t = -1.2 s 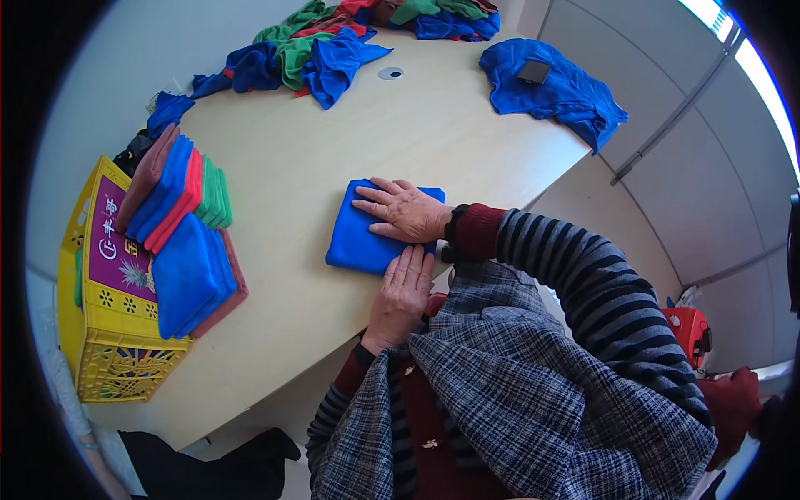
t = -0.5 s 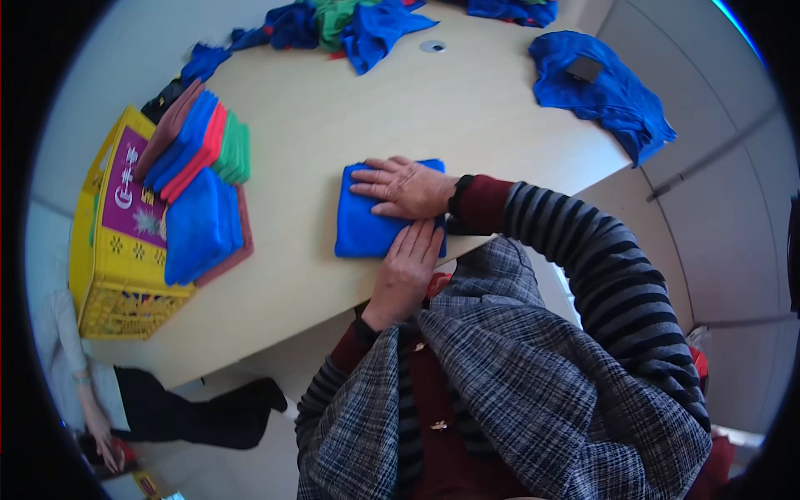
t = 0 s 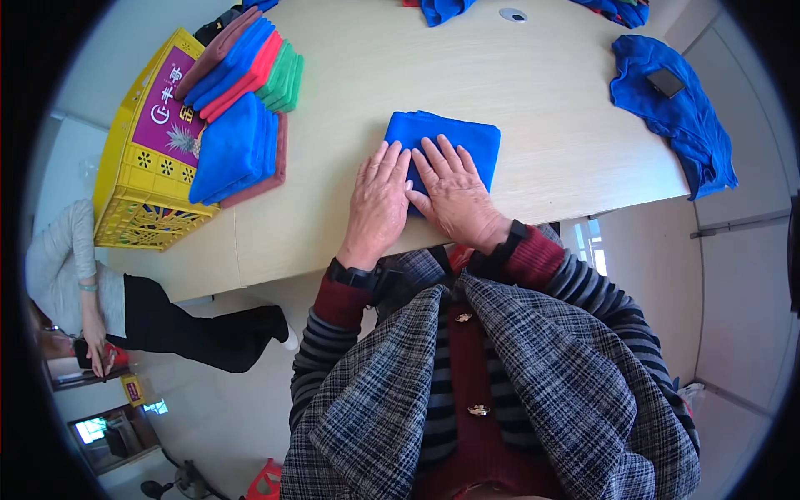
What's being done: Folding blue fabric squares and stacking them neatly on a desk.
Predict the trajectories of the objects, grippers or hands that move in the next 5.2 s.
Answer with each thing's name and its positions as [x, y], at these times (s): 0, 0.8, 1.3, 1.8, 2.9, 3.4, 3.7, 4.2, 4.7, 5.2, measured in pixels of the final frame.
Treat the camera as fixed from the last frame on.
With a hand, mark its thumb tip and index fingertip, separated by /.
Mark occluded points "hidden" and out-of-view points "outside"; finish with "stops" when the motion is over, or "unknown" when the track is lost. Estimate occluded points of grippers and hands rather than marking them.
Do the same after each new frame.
folded blue cloth square: [438, 166] [441, 167] [440, 167] [440, 167] [432, 171] [433, 163] [429, 173] [371, 234] [262, 220] [406, 199]
left hand: [408, 183]/[404, 151] [419, 162]/[412, 132] [439, 156]/[430, 124] [427, 168]/[411, 136] [426, 195]/[408, 160] [431, 196]/[416, 163] [415, 218]/[393, 185] [353, 265]/[358, 247] [217, 241]/[226, 214] [361, 186]/[360, 173]
right hand: [407, 193]/[414, 148] [443, 171]/[457, 129] [440, 168]/[452, 128] [448, 161]/[453, 123] [437, 163]/[437, 124] [433, 175]/[430, 136] [446, 161]/[451, 123] [385, 233]/[377, 190] [442, 210]/[437, 174] [487, 155]/[480, 136]

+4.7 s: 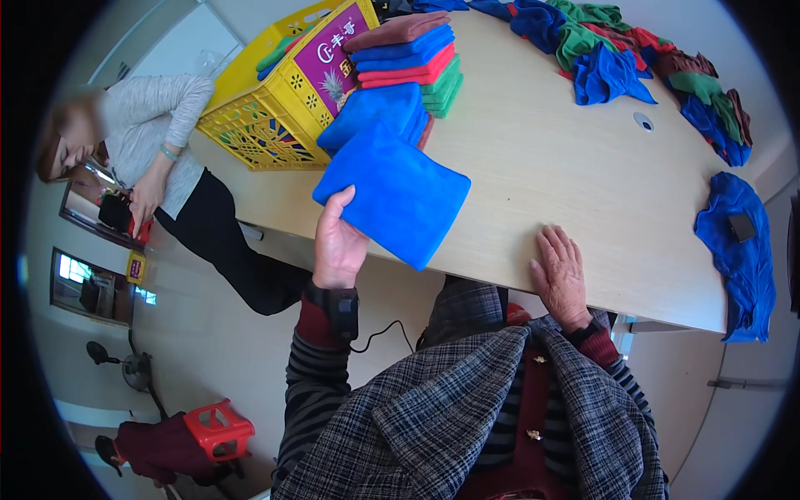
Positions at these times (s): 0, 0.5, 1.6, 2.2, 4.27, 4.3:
folded blue cloth square: [392, 192] [510, 239] [509, 242] [512, 239] [357, 106] [359, 106]
left hand: [346, 186]/[358, 170] [482, 210]/[481, 199] [515, 276]/[506, 226] [523, 275]/[501, 217] [338, 109]/[347, 109] [338, 108]/[346, 108]
right hand: [534, 262]/[543, 231] [591, 233]/[589, 216] [516, 227]/[522, 197] [532, 231]/[537, 196] [533, 254]/[537, 223] [533, 254]/[537, 223]

